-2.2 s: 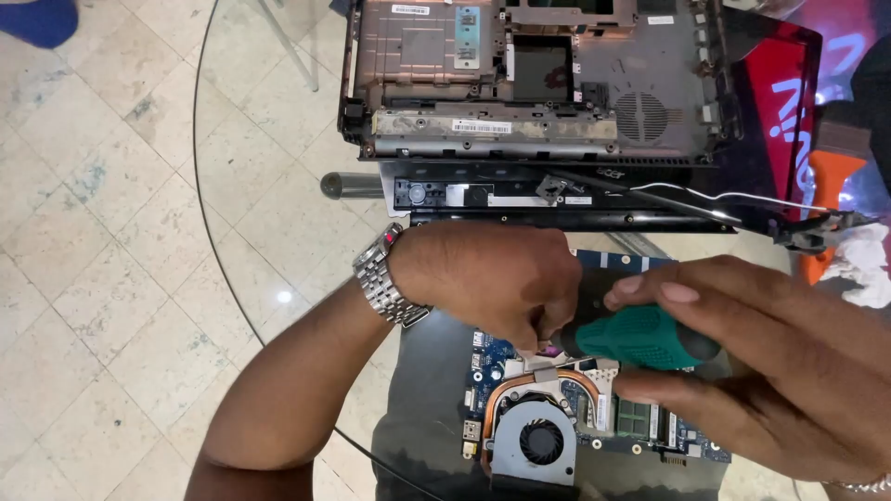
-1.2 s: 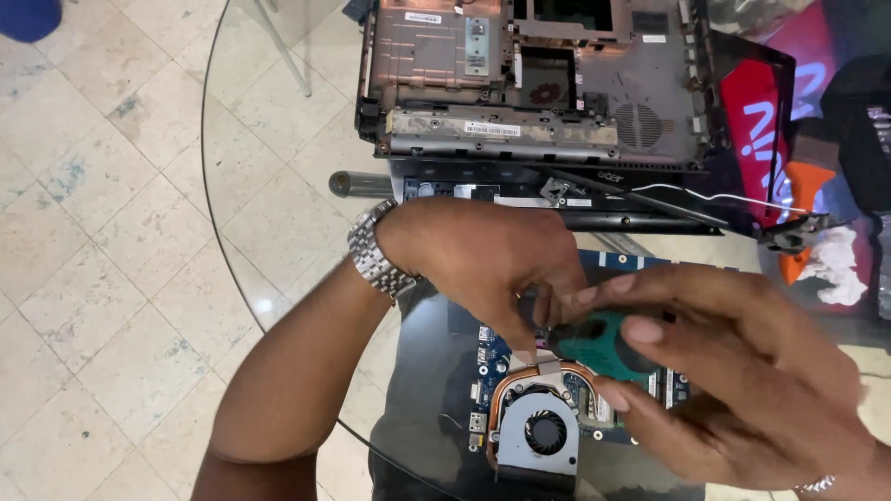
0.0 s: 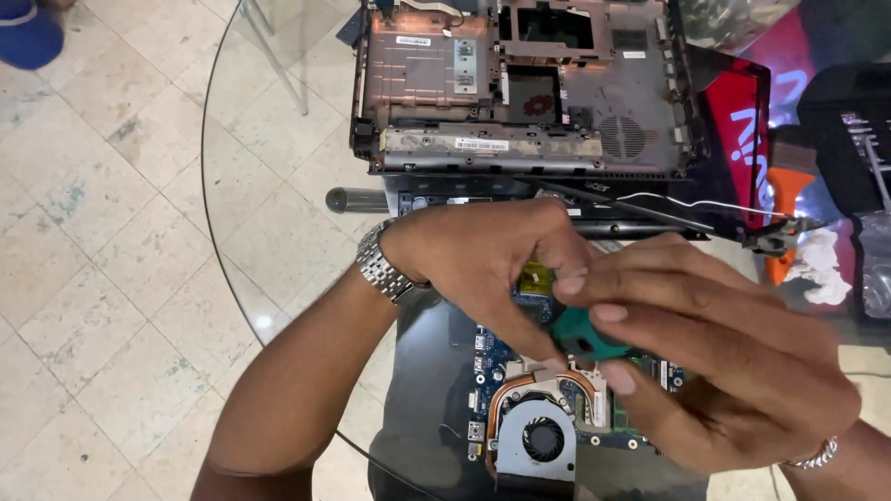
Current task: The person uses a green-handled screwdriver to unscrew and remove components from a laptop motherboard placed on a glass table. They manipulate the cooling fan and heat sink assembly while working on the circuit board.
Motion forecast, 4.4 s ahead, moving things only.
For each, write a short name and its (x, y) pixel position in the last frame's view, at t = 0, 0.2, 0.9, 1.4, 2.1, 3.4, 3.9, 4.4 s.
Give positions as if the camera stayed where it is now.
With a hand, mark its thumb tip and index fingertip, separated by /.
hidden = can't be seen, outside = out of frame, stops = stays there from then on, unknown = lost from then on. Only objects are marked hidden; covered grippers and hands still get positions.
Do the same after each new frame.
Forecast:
green-handled screwdriver: (585, 334) (578, 320) (583, 308) (593, 319) (589, 319) (579, 315) (587, 327) (648, 302)
left hand: (559, 372)/(566, 342) (555, 384)/(562, 340) (559, 370)/(560, 322) (563, 383)/(545, 325) (549, 374)/(523, 314) (554, 374)/(540, 343) (559, 378)/(538, 342) (528, 363)/(558, 322)
right hand: (602, 366)/(603, 313) (583, 364)/(606, 311) (562, 390)/(606, 280) (602, 348)/(621, 291) (602, 339)/(608, 276) (578, 371)/(602, 298) (565, 372)/(594, 303) (646, 320)/(714, 250)

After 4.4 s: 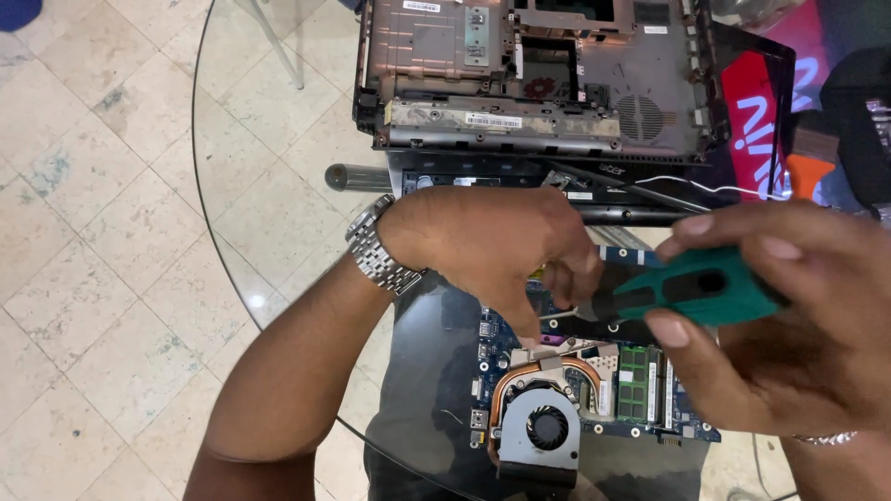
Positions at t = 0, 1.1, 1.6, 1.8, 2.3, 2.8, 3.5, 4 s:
green-handled screwdriver: (675, 291) (696, 269) (758, 250) (828, 222) (839, 256) (857, 376) (708, 430) (712, 423)
left hand: (538, 350)/(571, 309) (471, 281)/(470, 249) (516, 277)/(528, 257) (593, 242)/(585, 223) (565, 397)/(583, 344) (563, 382)/(579, 349) (558, 379)/(580, 342) (560, 376)/(578, 341)
right hand: (670, 310)/(756, 237) (654, 275)/(723, 217) (687, 262)/(825, 186) (767, 251)/outside (765, 302)/outside (831, 391)/outside (779, 411)/(682, 387) (780, 398)/(690, 381)

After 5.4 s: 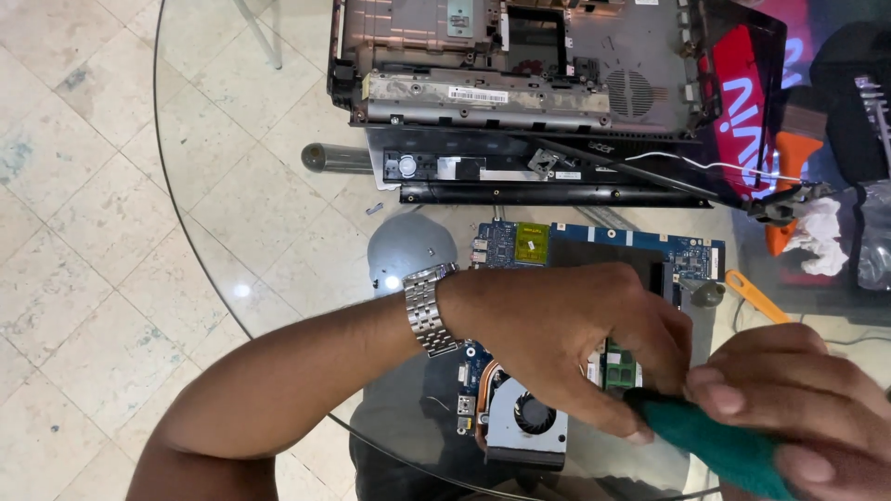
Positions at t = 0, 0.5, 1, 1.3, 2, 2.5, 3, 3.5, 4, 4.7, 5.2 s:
green-handled screwdriver: (703, 434) (693, 420) (706, 421) (697, 420) (701, 410) (706, 417) (707, 419) (702, 378) (780, 380) (818, 335) (809, 353)
left hand: (643, 442)/(670, 433) (658, 447)/(645, 415) (648, 456)/(644, 395) (644, 455)/(649, 406) (636, 440)/(642, 385) (647, 450)/(650, 387) (642, 445)/(672, 390) (658, 442)/(638, 364) (570, 390)/(599, 360) (495, 230)/(481, 267) (425, 253)/(448, 244)
right hand: (793, 473)/(757, 431) (754, 450)/(719, 381) (790, 434)/(739, 374) (690, 455)/(756, 402) (792, 411)/(754, 372) (687, 447)/(778, 423) (710, 460)/(752, 376) (694, 430)/(724, 325) (770, 365)/(806, 313) (819, 329)/(850, 273) (784, 353)/outside

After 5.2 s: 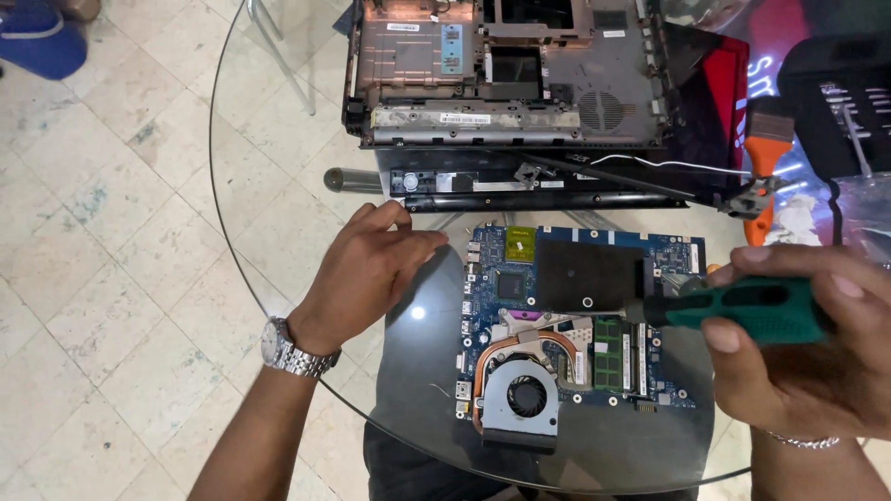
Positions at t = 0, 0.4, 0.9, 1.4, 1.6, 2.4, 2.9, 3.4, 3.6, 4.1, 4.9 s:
green-handled screwdriver: (738, 308) (740, 297) (744, 305) (700, 374) (728, 378) (716, 386) (630, 361) (573, 396) (548, 359) (560, 349) (606, 395)
blue laptop motherboard: (582, 315) (582, 315) (582, 315) (570, 299) (558, 290) (550, 286) (530, 286) (567, 258) stops
left hand: (426, 251)/(445, 242) (446, 305)/(441, 269) (516, 476)/(512, 363) (518, 455)/(488, 369) (508, 446)/(479, 369) (513, 440)/(479, 379) (511, 449)/(478, 381) (509, 446)/(473, 381) (511, 452)/(475, 380) (502, 382)/(506, 337) (542, 392)/(553, 336)
right hand: (727, 315)/(837, 277) (743, 306)/(853, 256) (724, 328)/(841, 255) (777, 357)/(694, 335) (756, 333)/(666, 339) (747, 328)/(646, 349) (704, 342)/(641, 318) (595, 402)/(557, 348) (564, 400)/(534, 351) (570, 382)/(537, 318) (647, 395)/(558, 370)

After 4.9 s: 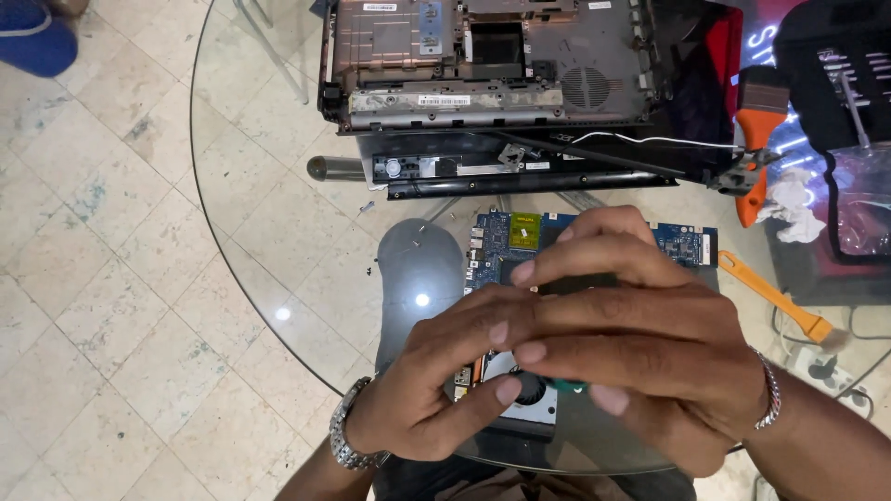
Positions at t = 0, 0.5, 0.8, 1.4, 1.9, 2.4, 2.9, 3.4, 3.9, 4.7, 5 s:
green-handled screwdriver: (564, 383) (548, 368) (540, 347) (539, 356) (536, 357) (542, 364) (529, 346) (565, 315) (631, 270) (726, 222) (761, 195)
left hand: (514, 380)/(515, 324) (531, 385)/(533, 327) (538, 371)/(535, 322) (524, 359)/(524, 327) (526, 371)/(505, 309) (524, 374)/(485, 312) (531, 376)/(514, 304) (518, 346)/(525, 325) (488, 333)/(487, 305) (494, 270)/(483, 241) (585, 258)/(559, 266)
right hand: (603, 382)/(520, 359) (532, 424)/(528, 338) (541, 427)/(546, 370) (576, 366)/(523, 314) (583, 383)/(529, 329) (545, 401)/(530, 343) (566, 378)/(533, 336) (575, 352)/(591, 283) (650, 311)/(708, 220) (758, 240)/(795, 168) (752, 212)/(876, 107)

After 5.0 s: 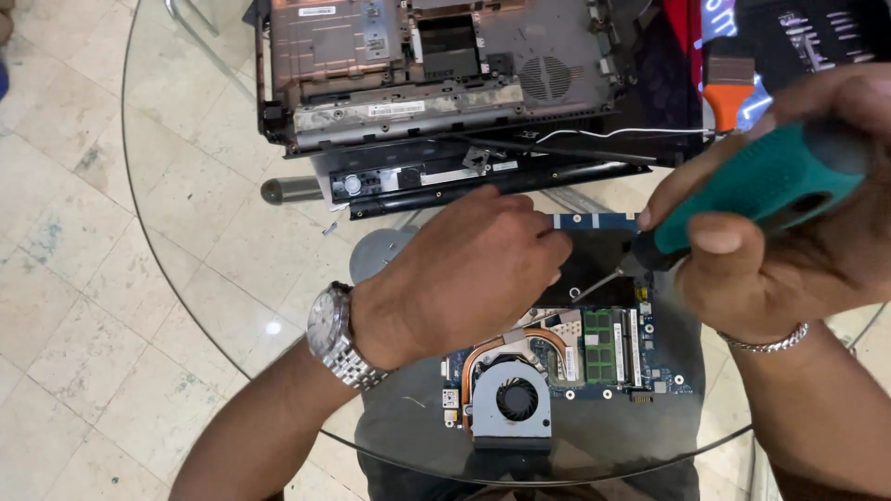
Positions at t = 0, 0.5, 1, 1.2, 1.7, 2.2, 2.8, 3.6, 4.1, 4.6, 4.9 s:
green-handled screwdriver: (731, 199) (716, 144) (652, 148) (650, 148) (651, 145) (647, 152) (651, 152) (575, 150) (530, 221) (518, 266) (516, 273)
cooling fan and heat sink assembly: (514, 388) (514, 388) (514, 388) (514, 388) (508, 397) (509, 391) (497, 392) (455, 370) (429, 357) (409, 347) (415, 345)
blue laptop motherboard: (571, 306) (571, 306) (571, 306) (571, 306) (571, 306) (571, 306) (571, 306) (571, 306) (571, 306) (534, 324) (533, 326)
left hand: (557, 265)/(532, 276) (588, 275)/(595, 266) (555, 350)/(529, 315) (554, 344)/(529, 313) (547, 333)/(541, 308) (546, 322)/(542, 304) (523, 337)/(525, 305) (484, 346)/(485, 316) (462, 323)/(485, 309) (451, 314)/(480, 309) (461, 306)/(483, 299)
right hand: (723, 216)/(847, 96) (636, 210)/(798, 40) (575, 203)/(712, 57) (575, 207)/(705, 66) (587, 210)/(705, 70) (587, 200)/(701, 76) (593, 205)/(701, 64) (544, 186)/(574, 93) (519, 258)/(488, 170) (518, 306)/(490, 259) (518, 314)/(490, 255)

